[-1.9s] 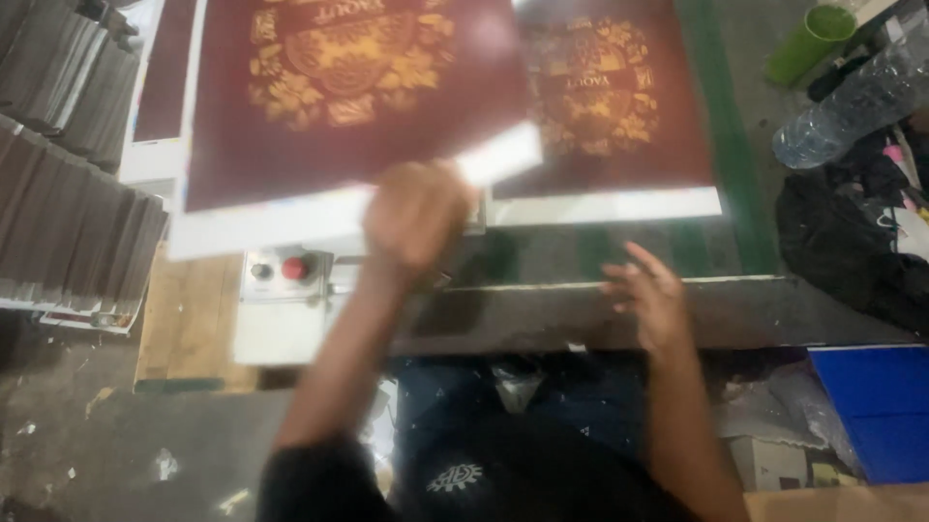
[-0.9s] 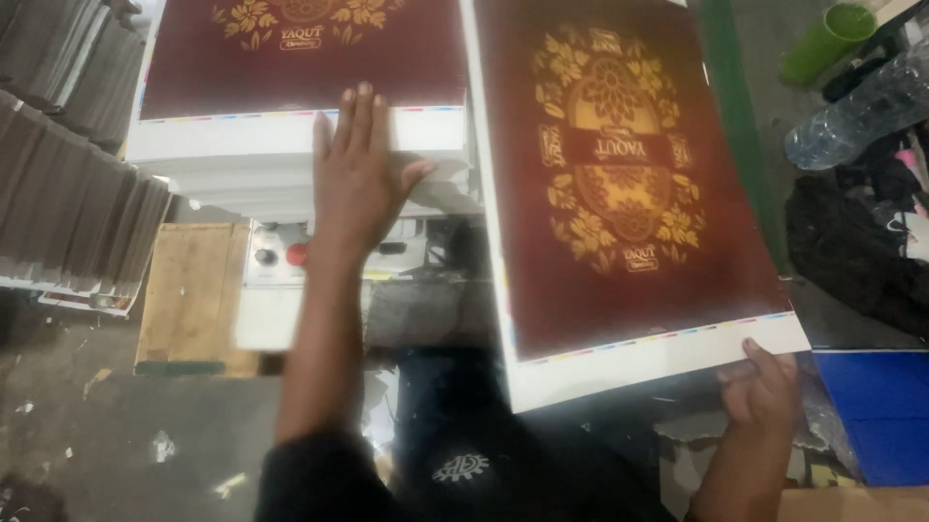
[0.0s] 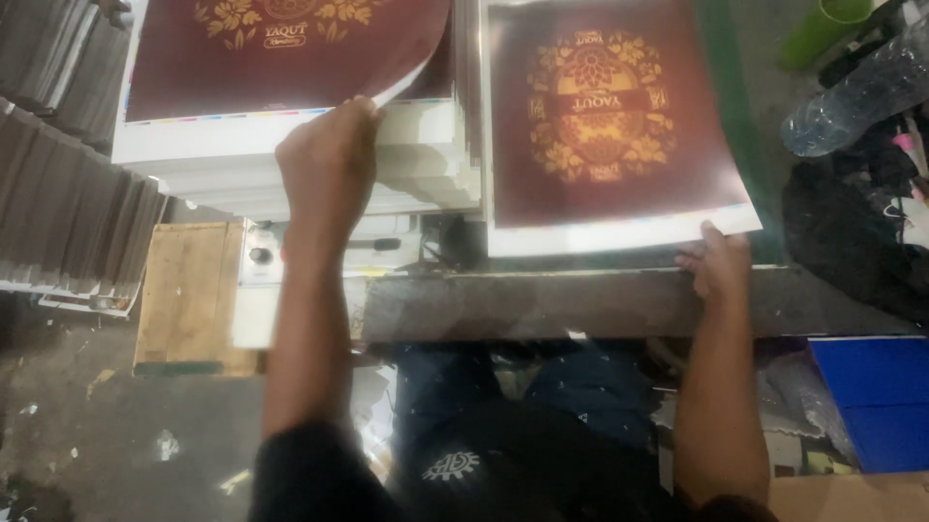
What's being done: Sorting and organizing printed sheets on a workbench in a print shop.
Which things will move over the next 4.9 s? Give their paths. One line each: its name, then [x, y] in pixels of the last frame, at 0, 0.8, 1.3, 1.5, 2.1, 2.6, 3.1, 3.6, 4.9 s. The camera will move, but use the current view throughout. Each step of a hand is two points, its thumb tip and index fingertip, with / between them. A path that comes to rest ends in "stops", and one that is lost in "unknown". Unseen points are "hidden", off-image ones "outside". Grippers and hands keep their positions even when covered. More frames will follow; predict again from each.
maroon and gold printed sheet: [610, 116] [677, 62] [677, 62] [677, 62] hidden hidden hidden hidden hidden
maroon and gold printed sheet: [283, 51] [468, 110] [616, 153] [643, 184] [612, 133] [636, 89] [636, 89] hidden hidden
maroon and gold printed sheet: hidden [290, 58] [290, 58] [290, 58] [291, 58] [377, 88] [505, 116] [628, 168] [624, 79]
maroon and gold printed sheet: hidden hidden hidden hidden hidden [160, 77] [160, 77] [160, 77] [345, 64]
left hand: [373, 108]/[368, 121] [590, 307]/[575, 260] [413, 163]/[364, 105] [411, 158]/[367, 110] [386, 122]/[380, 130] [517, 218]/[501, 218] [538, 303]/[517, 254] [414, 169]/[361, 106] [448, 121]/[441, 126]
right hand: [706, 226]/[707, 220] [616, 254]/[604, 232] [737, 314]/[747, 292] [757, 329]/[772, 308] [710, 247]/[713, 239] [620, 268]/[618, 243] [654, 270]/[670, 232] [744, 327]/[759, 303] [619, 262]/[615, 237]

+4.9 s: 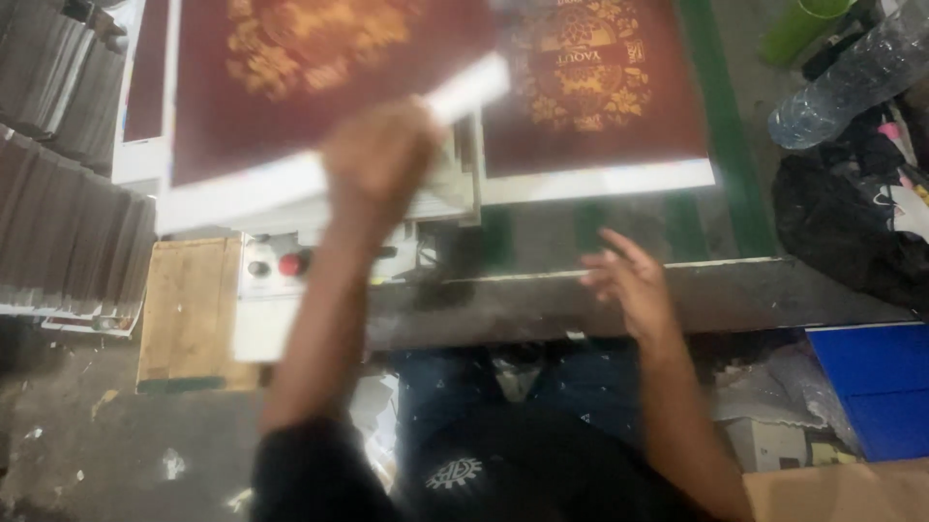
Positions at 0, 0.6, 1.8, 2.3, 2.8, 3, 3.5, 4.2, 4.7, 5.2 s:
maroon and gold printed sheet: [319, 65] [497, 113] [594, 116] [593, 65] [593, 65] hidden hidden hidden hidden hidden
maroon and gold printed sheet: [142, 80] [142, 80] [274, 54] [318, 69] [453, 110] [516, 140] [618, 163] [592, 98] [573, 45] [573, 45]
maroon and gold printed sheet: hidden hidden hidden [189, 78] [189, 78] [189, 78] [189, 78] [261, 40] [258, 24] [388, 73]
left hand: [429, 121]/[423, 126] [504, 271]/[491, 219] [344, 95]/[353, 106] [441, 152]/[432, 155] [557, 320]/[547, 260] [478, 249]/[463, 196] [376, 152]/[345, 106] [322, 89]/[330, 92] [295, 81]/[291, 85] [549, 258]/[536, 236]
right hand: [609, 255]/[604, 232] [664, 255]/[668, 231] [701, 223]/[707, 213] [643, 235]/[646, 214] [636, 244]/[620, 235] [681, 268]/[679, 257] [740, 312]/[752, 288] [690, 191]/[693, 185] [649, 249]/[654, 231] [569, 240]/[546, 236]

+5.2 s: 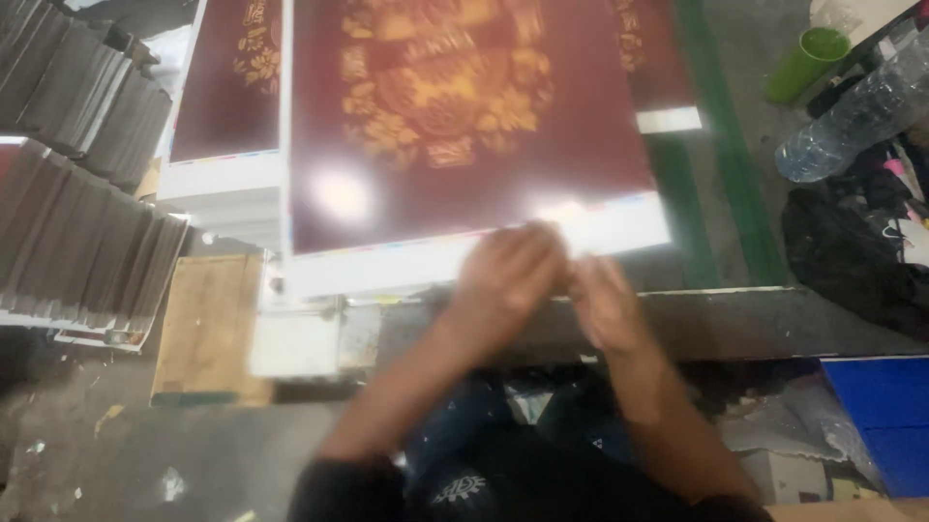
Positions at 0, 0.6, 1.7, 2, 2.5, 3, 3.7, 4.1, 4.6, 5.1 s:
maroon and gold printed sheet: [457, 87] [618, 159] [631, 44] [631, 44] [631, 44] hidden hidden hidden hidden hidden
maroon and gold printed sheet: [225, 87] [225, 87] [329, 70] [420, 79] [532, 114] [621, 161] [602, 104] [596, 69] stops
maroon and gold printed sheet: hidden hidden hidden [266, 64] [266, 64] [266, 64] [266, 64] [315, 38] [494, 98] [620, 161]
left hand: [568, 270]/[556, 248] [435, 202]/[387, 147] [390, 162]/[391, 162] [523, 217]/[511, 206] [487, 239]/[471, 195] [422, 185]/[388, 140] [405, 182]/[386, 132] [360, 104]/[358, 117] [577, 283]/[568, 234] [430, 191]/[384, 137]
right hand: [584, 258]/[561, 254] [727, 315]/[733, 293] [668, 193]/[669, 189] [596, 247]/[590, 220] [671, 267]/[675, 248] [737, 313]/[744, 293] [698, 198]/[695, 193] [650, 248]/[657, 233] [616, 252]/[606, 236] [729, 313]/[735, 294]

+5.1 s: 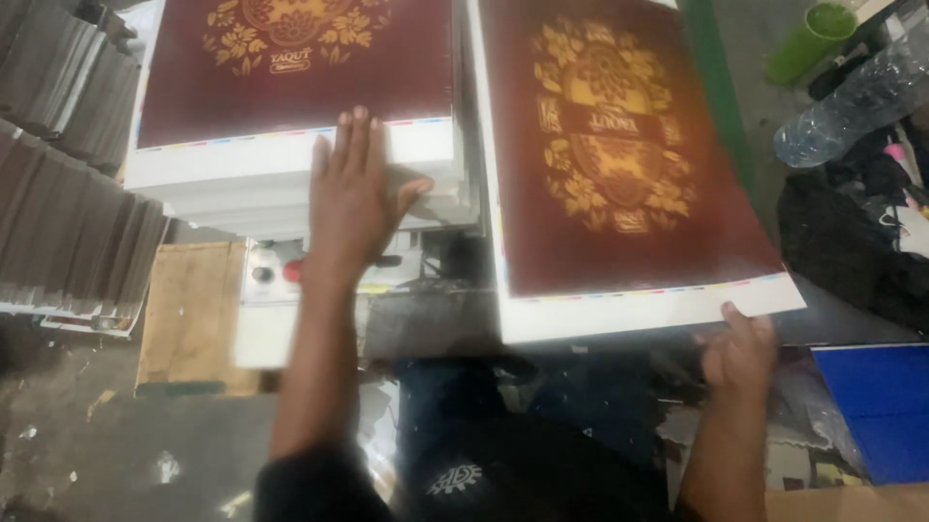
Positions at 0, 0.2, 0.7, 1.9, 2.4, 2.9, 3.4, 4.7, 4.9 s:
maroon and gold printed sheet: [624, 145] [639, 170] [608, 107] [685, 43] hidden hidden hidden hidden hidden
maroon and gold printed sheet: [295, 61] [295, 61] [298, 59] [588, 133] [637, 173] [608, 108] [667, 73] [667, 73] hidden
maroon and gold printed sheet: hidden hidden hidden [279, 64] [301, 57] [312, 75] [452, 109] [615, 151] [607, 128]
maroon and gold printed sheet: hidden hidden hidden hidden hidden [166, 91] [166, 91] [294, 50] [285, 50]
left hand: [425, 176]/[375, 116] [408, 164]/[377, 120] [376, 121]/[376, 117] [421, 154]/[403, 108] [387, 126]/[378, 120] [407, 137]/[403, 150] [581, 283]/[585, 251] [378, 121]/[371, 118] [357, 89]/[355, 90]
right hand: [728, 303]/[735, 284] [736, 304]/[745, 282] [692, 209]/[695, 203] [723, 291]/[727, 269] [742, 306]/[747, 288] [705, 229]/[709, 220] [612, 266]/[592, 256] [715, 280]/[722, 266] [707, 245]/[710, 234]

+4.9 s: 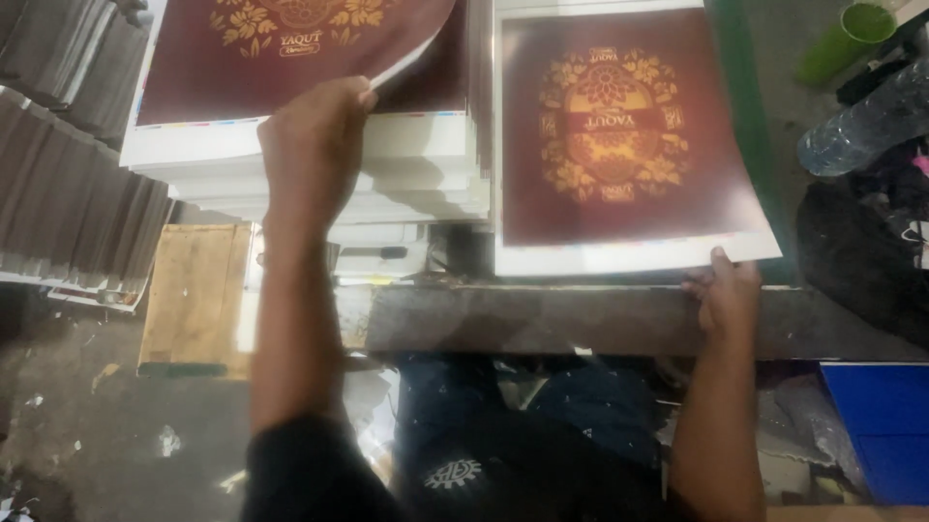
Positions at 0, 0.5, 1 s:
maroon and gold printed sheet: [620, 133] [699, 149] [699, 149]
maroon and gold printed sheet: [295, 52] [424, 164] [519, 165]
left hand: [366, 89]/[365, 90] [555, 273]/[536, 265] [522, 315]/[500, 243]
right hand: [717, 251]/[721, 240] [605, 285]/[600, 256] [672, 306]/[676, 277]

